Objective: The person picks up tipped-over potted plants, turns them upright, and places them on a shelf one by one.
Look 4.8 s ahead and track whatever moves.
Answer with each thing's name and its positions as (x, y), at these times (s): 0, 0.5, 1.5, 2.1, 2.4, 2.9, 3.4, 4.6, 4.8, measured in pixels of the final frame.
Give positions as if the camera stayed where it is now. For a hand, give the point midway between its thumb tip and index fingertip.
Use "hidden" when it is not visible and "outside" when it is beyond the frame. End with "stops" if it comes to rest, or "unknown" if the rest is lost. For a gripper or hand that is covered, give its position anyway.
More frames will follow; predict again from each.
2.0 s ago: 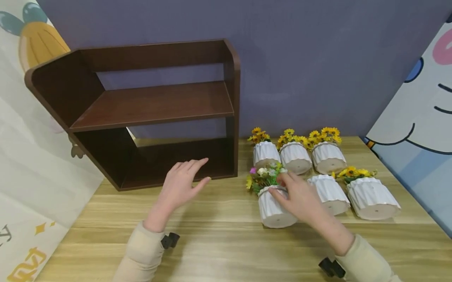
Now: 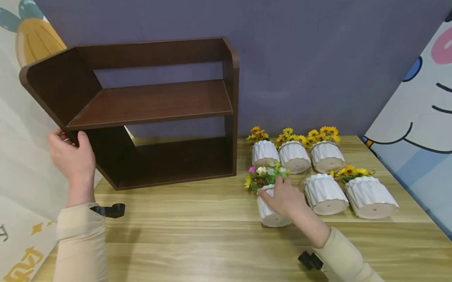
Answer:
white pot with mixed colorful flowers: (272, 201) (272, 201) (272, 201) (271, 195) (269, 192) (270, 191) (274, 194) stops
left hand: (68, 128) (73, 129) (77, 137) stops
right hand: (273, 183) (273, 182) (272, 184) (275, 187) (276, 187) (278, 189) (282, 193) (278, 199) (277, 199)

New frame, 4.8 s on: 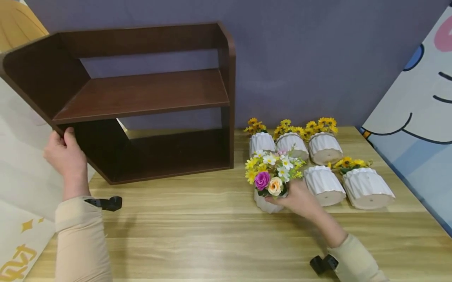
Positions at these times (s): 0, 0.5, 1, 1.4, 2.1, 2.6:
white pot with mixed colorful flowers: (270, 190) (267, 188) (249, 175) (229, 156) (188, 120) (168, 90)
right hand: (275, 193) (273, 188) (253, 177) (235, 159) (188, 119) (165, 80)

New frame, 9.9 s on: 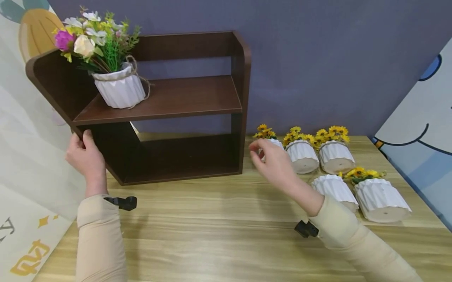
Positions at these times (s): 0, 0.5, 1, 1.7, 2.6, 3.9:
right hand: (253, 151) (268, 162) (291, 168) (312, 173) (322, 180) (331, 182)

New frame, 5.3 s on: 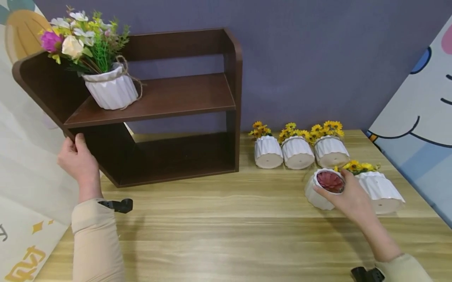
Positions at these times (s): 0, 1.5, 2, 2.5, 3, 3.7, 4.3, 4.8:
white pot with red succulent: (324, 189) (318, 189) (301, 183) (275, 178) (249, 165) (210, 133) (179, 103) (172, 95)
right hand: (334, 179) (323, 179) (303, 172) (272, 168) (245, 154) (204, 118) (170, 81) (162, 75)

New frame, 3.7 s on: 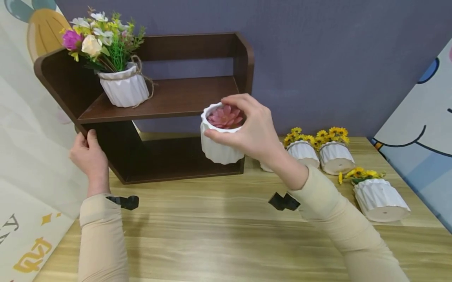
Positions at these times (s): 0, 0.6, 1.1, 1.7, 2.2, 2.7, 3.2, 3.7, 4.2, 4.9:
white pot with red succulent: (222, 132) (193, 103) (186, 95) (181, 89) (177, 88) (167, 83) (161, 80) stops
right hand: (216, 118) (184, 82) (176, 76) (174, 67) (180, 69) (171, 66) (162, 65) (168, 74) (189, 91) (221, 112)

